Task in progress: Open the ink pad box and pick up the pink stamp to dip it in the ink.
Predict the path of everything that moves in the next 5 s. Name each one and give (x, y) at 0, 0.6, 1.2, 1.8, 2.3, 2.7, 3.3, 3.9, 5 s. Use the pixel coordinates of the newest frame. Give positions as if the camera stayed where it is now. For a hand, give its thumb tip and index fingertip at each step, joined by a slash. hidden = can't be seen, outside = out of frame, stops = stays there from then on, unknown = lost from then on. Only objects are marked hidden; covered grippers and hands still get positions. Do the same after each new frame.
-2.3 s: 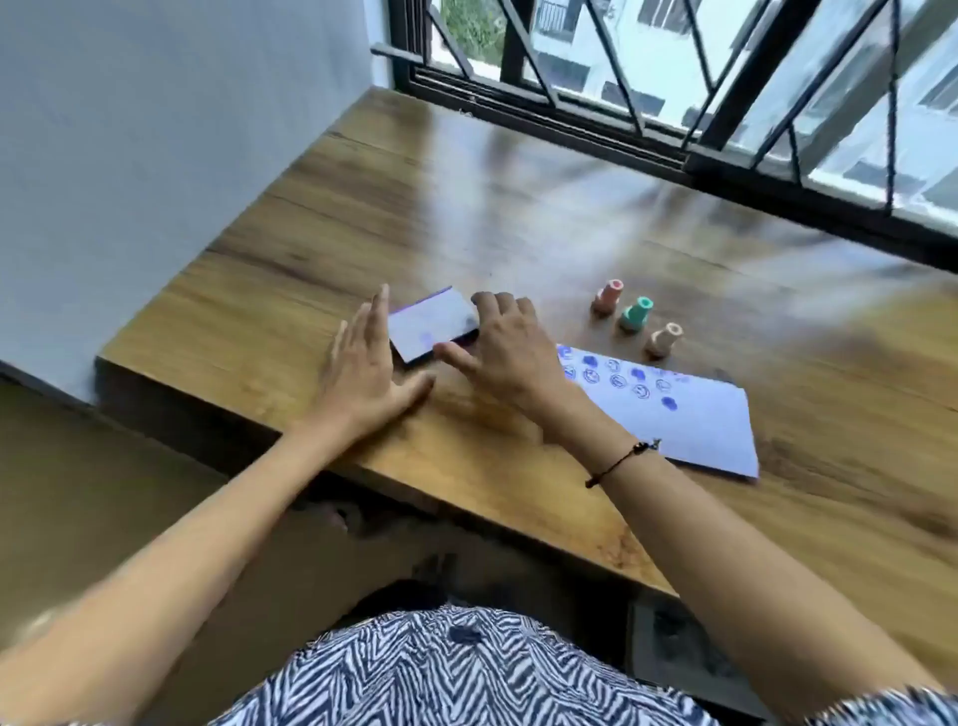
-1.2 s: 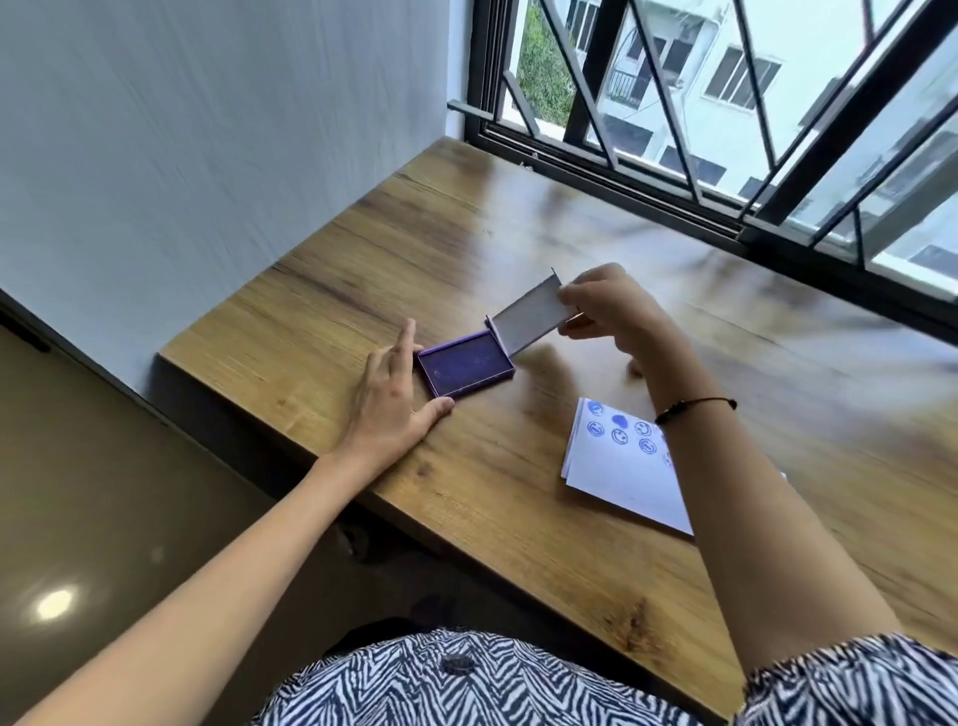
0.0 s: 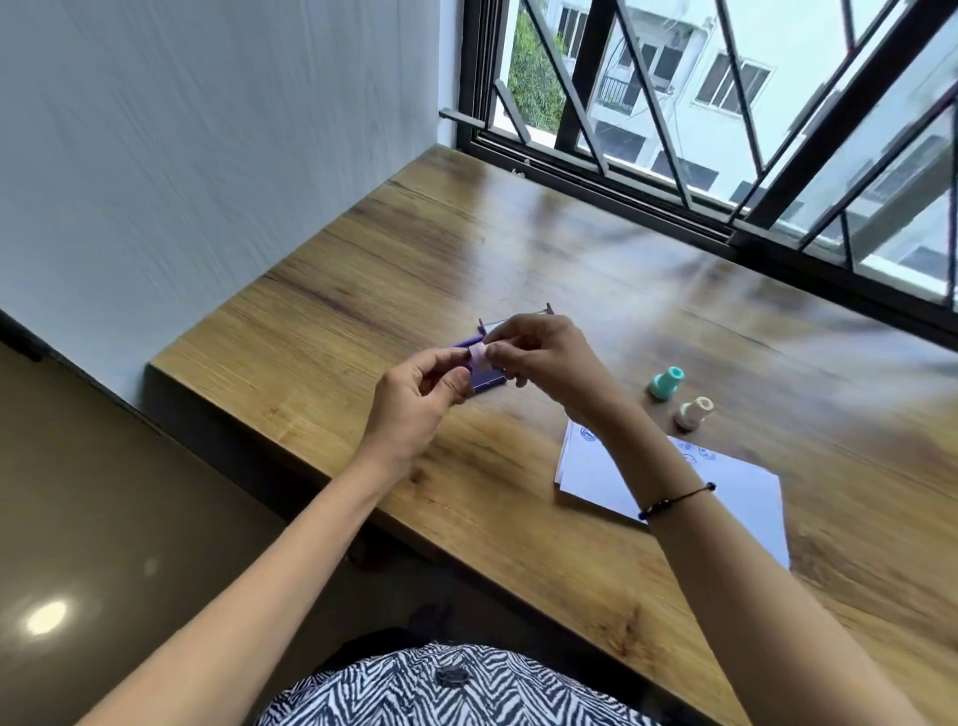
pink stamp: (485, 356) (460, 361) (439, 366) hidden hidden hidden (537, 349) (765, 465) (717, 456)
pink stamp cap: (474, 356) (453, 360) (395, 351) (399, 352) (402, 352) (405, 354) (436, 353) (707, 506) (705, 513)
left hand: (466, 371)/(473, 348) (460, 370)/(460, 353) (404, 354)/(408, 349) (402, 354)/(404, 349) (402, 353)/(404, 349) (405, 356)/(405, 350) (434, 353)/(436, 349) (708, 512)/(706, 499) (713, 515)/(699, 506)
right hand: (484, 352)/(481, 350) (462, 357)/(459, 358) (456, 354)/(446, 358) (451, 370)/(441, 368) (449, 375)/(440, 371) (450, 371)/(443, 372) (523, 356)/(519, 348) (743, 458)/(747, 450) (719, 463)/(713, 465)

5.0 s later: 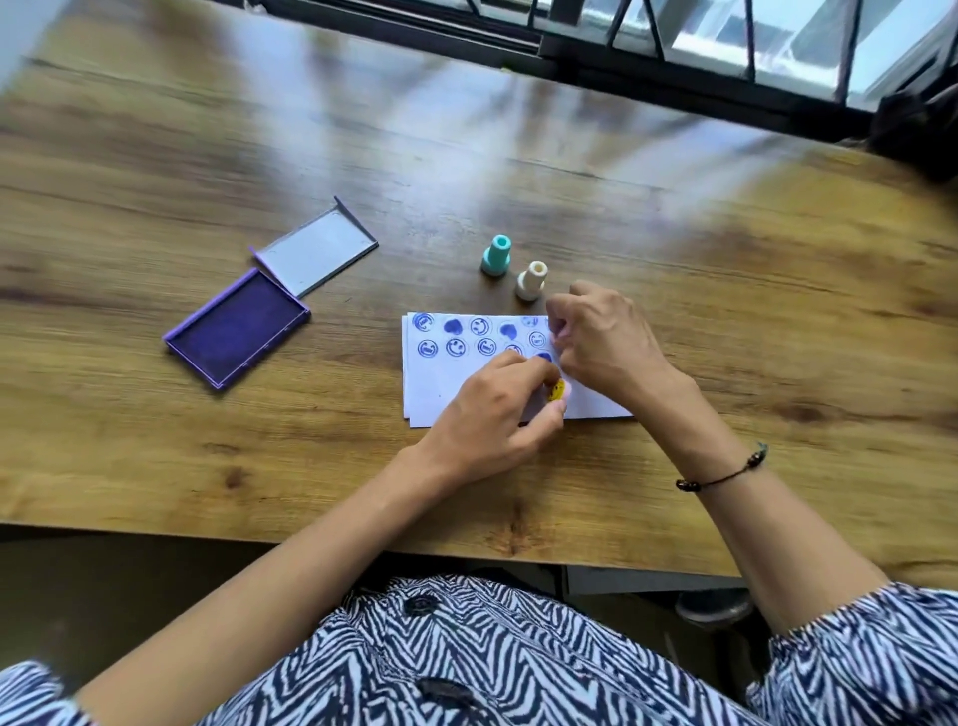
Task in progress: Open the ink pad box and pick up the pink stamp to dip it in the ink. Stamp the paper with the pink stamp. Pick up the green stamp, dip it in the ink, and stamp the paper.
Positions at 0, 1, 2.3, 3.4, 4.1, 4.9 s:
pink stamp: (555, 328) (640, 292) (465, 261) hidden (448, 261) (448, 261)
green stamp: (497, 254) (497, 254) hidden (421, 276) (240, 320) (225, 331)
green stamp cap: hidden hidden hidden (404, 291) (147, 370) (154, 364)
left hand: (564, 390)/(551, 383) (569, 391)/(552, 383) (425, 280)/(430, 298) (405, 299)/(410, 293) (156, 374)/(159, 372) (168, 367)/(167, 363)
right hand: (565, 327)/(559, 331) (636, 289)/(621, 286) (462, 252)/(455, 243) (422, 285)/(407, 276) (231, 316)/(224, 306) (223, 334)/(209, 330)

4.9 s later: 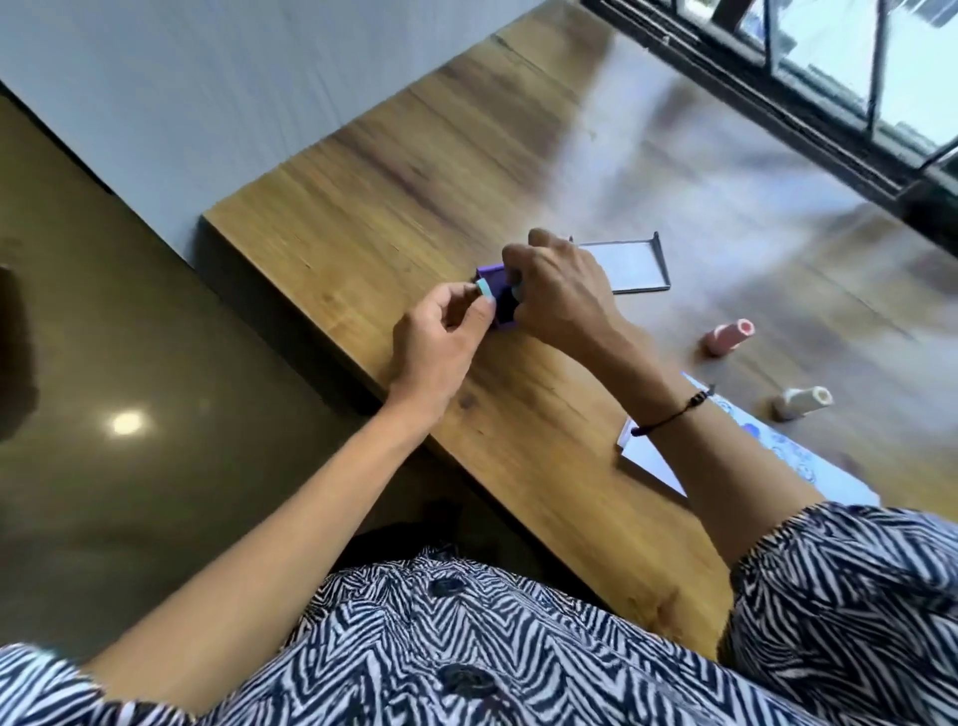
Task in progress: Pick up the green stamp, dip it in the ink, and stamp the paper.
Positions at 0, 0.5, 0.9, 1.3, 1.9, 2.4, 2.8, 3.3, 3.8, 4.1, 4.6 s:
green stamp: (516, 289) (728, 352) (841, 506) (818, 500) (809, 494) (893, 503) (937, 532) (849, 494) (538, 257) (527, 269) (510, 284)
green stamp cap: (484, 287) (647, 332) (802, 466) (799, 466) (798, 466) (795, 470) (802, 467) (756, 424) (479, 320) (472, 310) (472, 312)
left hand: (491, 295)/(491, 292) (657, 342)/(653, 338) (798, 476)/(797, 461) (796, 476)/(791, 461) (796, 475)/(792, 460) (794, 482)/(790, 465) (797, 477)/(796, 459) (752, 439)/(759, 425) (488, 325)/(488, 323) stops
right hand: (523, 292)/(516, 283) (716, 347)/(722, 334) (835, 505)/(847, 490) (818, 498)/(824, 485) (816, 500)/(807, 486) (873, 498)/(880, 489) (919, 516)/(954, 525) (834, 490)/(859, 482) (550, 245)/(531, 240) (532, 271)/(516, 260) (516, 283)/(500, 276)

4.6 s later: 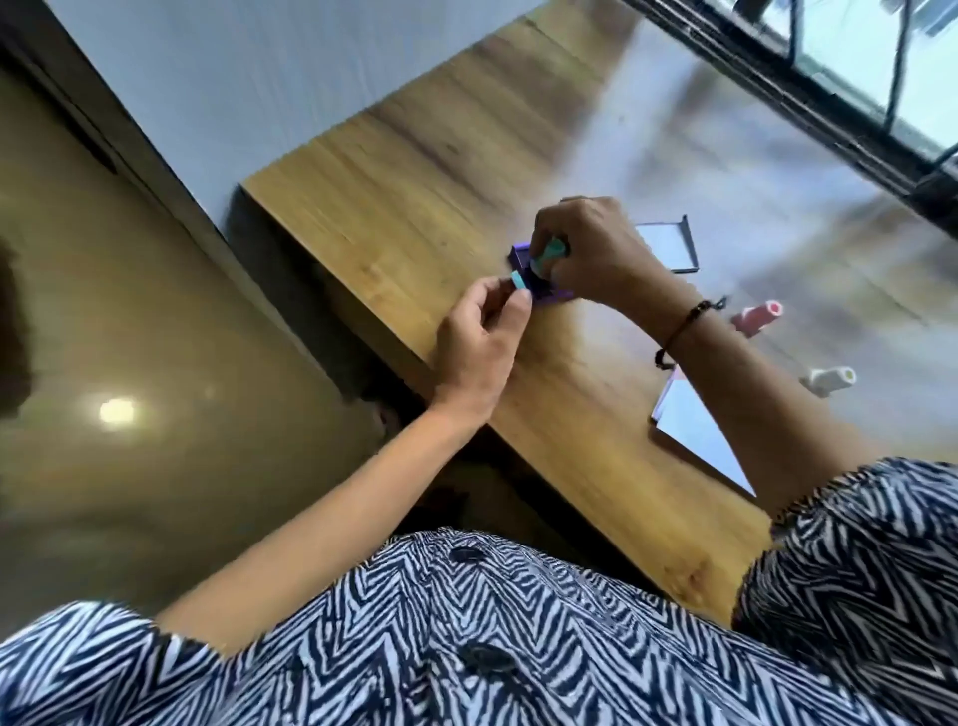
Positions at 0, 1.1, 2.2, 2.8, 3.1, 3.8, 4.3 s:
green stamp: (549, 256) (595, 264) (558, 267) (573, 260) (784, 340) (893, 459) (875, 451)
green stamp cap: (518, 280) (526, 284) (533, 283) (530, 284) (695, 357) (834, 527) (834, 518)
left hand: (531, 288)/(533, 286) (532, 291)/(528, 278) (539, 290)/(533, 278) (539, 295)/(533, 277) (694, 370)/(688, 338) (826, 531)/(832, 507) (829, 525)/(833, 501)
right hand: (555, 255)/(538, 249) (600, 263)/(580, 256) (542, 256)/(546, 236) (563, 262)/(561, 252) (768, 340)/(781, 314) (886, 458)/(889, 445) (881, 455)/(875, 438)

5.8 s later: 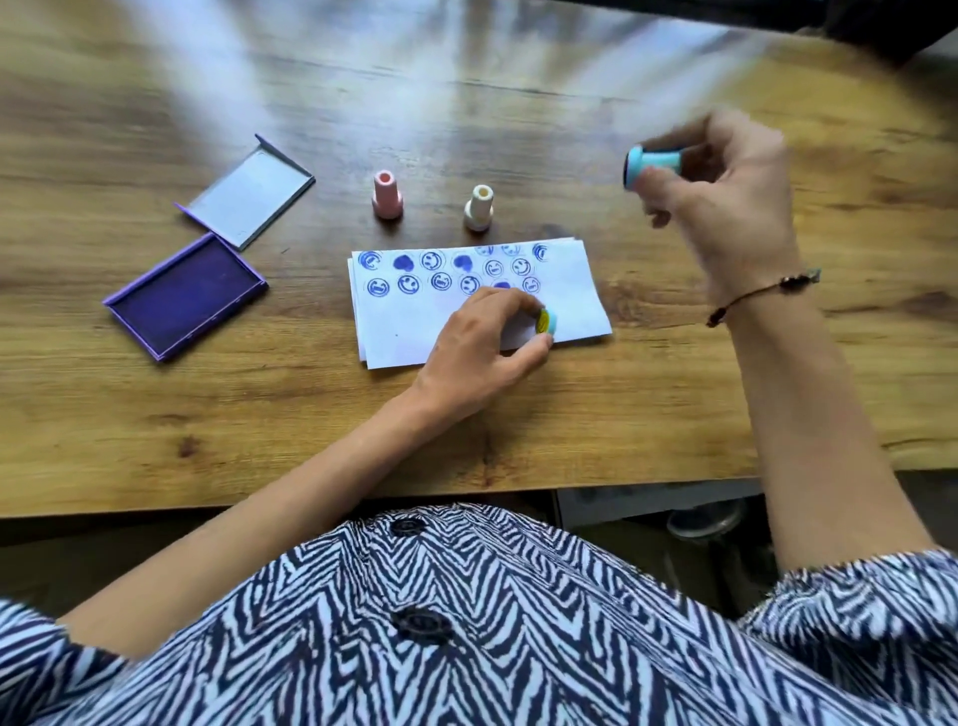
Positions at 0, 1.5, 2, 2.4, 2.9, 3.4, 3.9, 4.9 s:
green stamp: (653, 166) (156, 300) (161, 308) (155, 307) (160, 300) (151, 306) (152, 311) (196, 253)
green stamp cap: (546, 322) (64, 346) (62, 319) (67, 314) (60, 316) stops
left hand: (544, 331)/(538, 310) (70, 355)/(78, 344) (68, 325)/(70, 315) (66, 323)/(69, 315) (46, 322)/(78, 319) (48, 325)/(67, 319) (55, 329)/(73, 325) (51, 324)/(67, 317)
right hand: (637, 172)/(652, 147) (177, 294)/(138, 299) (154, 272)/(161, 271) (132, 294)/(143, 284) (163, 296)/(155, 285) (133, 291)/(125, 286) (151, 317)/(138, 309) (186, 252)/(190, 248)

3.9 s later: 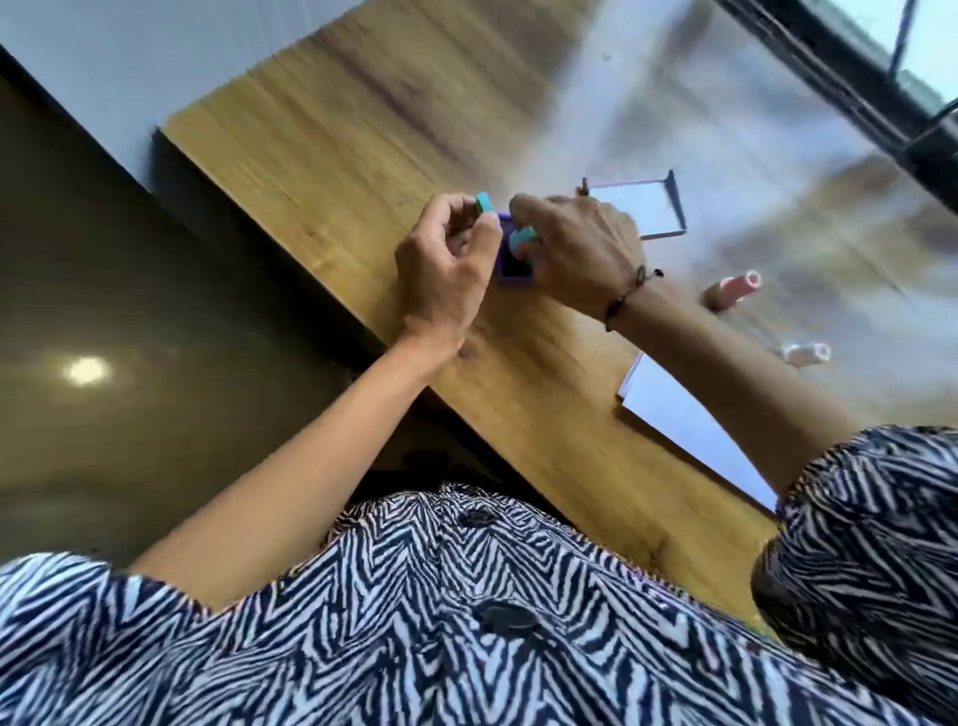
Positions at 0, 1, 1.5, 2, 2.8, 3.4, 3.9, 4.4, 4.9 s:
green stamp: (524, 240) (590, 226) (930, 438) (846, 462) (829, 458) (836, 457) outside (945, 525) (925, 545)
green stamp cap: (485, 202) (490, 204) (821, 492) (826, 523) (818, 504) (824, 494) (821, 491) (847, 475) (808, 464)
left hand: (487, 212)/(481, 211) (496, 210)/(486, 205) (815, 494)/(818, 467) (832, 532)/(815, 498) (835, 510)/(808, 485) (843, 497)/(814, 482) (837, 499)/(810, 482) (839, 488)/(839, 475) (802, 477)/(812, 464)
right hand: (521, 243)/(516, 230) (588, 222)/(586, 219) (920, 430)/(933, 440) (853, 467)/(854, 445) (832, 461)/(831, 449) (837, 461)/(818, 448) outside (922, 515)/outside (910, 537)/(945, 531)

